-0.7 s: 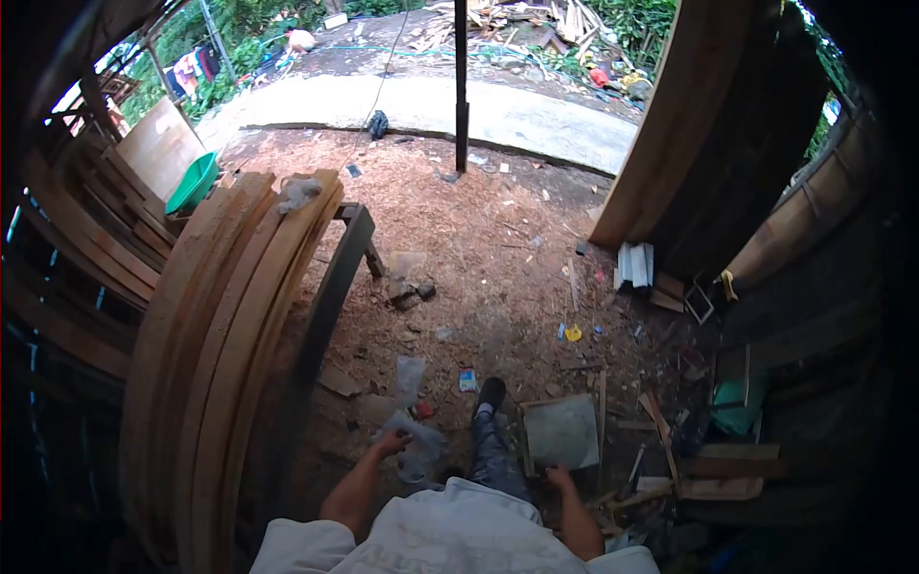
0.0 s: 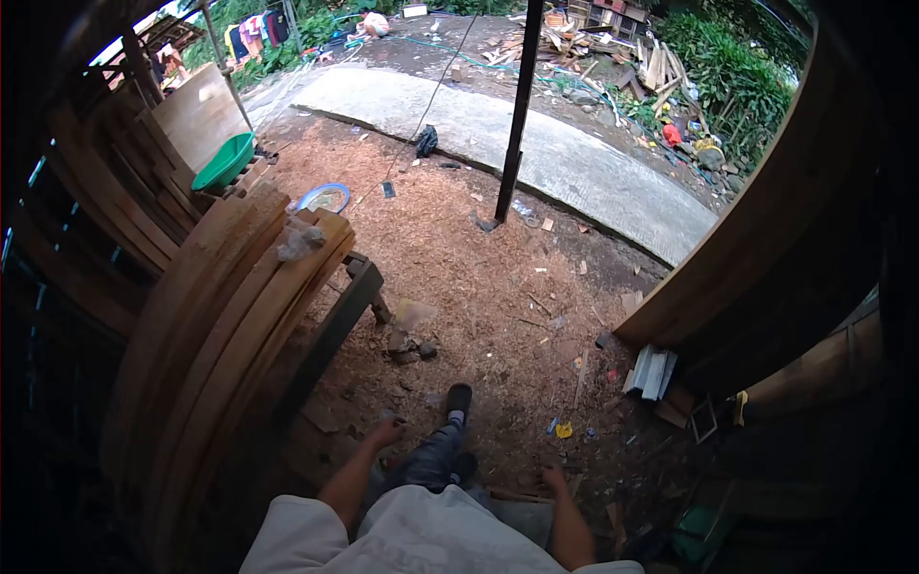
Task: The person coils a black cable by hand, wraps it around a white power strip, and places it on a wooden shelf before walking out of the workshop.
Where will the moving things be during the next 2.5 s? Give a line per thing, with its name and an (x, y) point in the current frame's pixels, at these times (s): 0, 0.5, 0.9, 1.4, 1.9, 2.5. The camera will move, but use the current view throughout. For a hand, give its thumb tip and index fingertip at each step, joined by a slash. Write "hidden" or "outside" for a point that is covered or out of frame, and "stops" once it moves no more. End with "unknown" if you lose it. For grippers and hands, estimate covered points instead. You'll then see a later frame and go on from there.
left hand: (405, 429)/(402, 424) (408, 360)/(405, 362) (416, 275)/(415, 277) (387, 219)/(387, 224) (353, 188)/(354, 193) (336, 152)/(338, 156)
right hand: (540, 469)/(540, 467) (563, 397)/(563, 400) (521, 247)/(520, 251) (493, 184)/(494, 190) (409, 148)/(410, 154) (387, 124)/(387, 129)

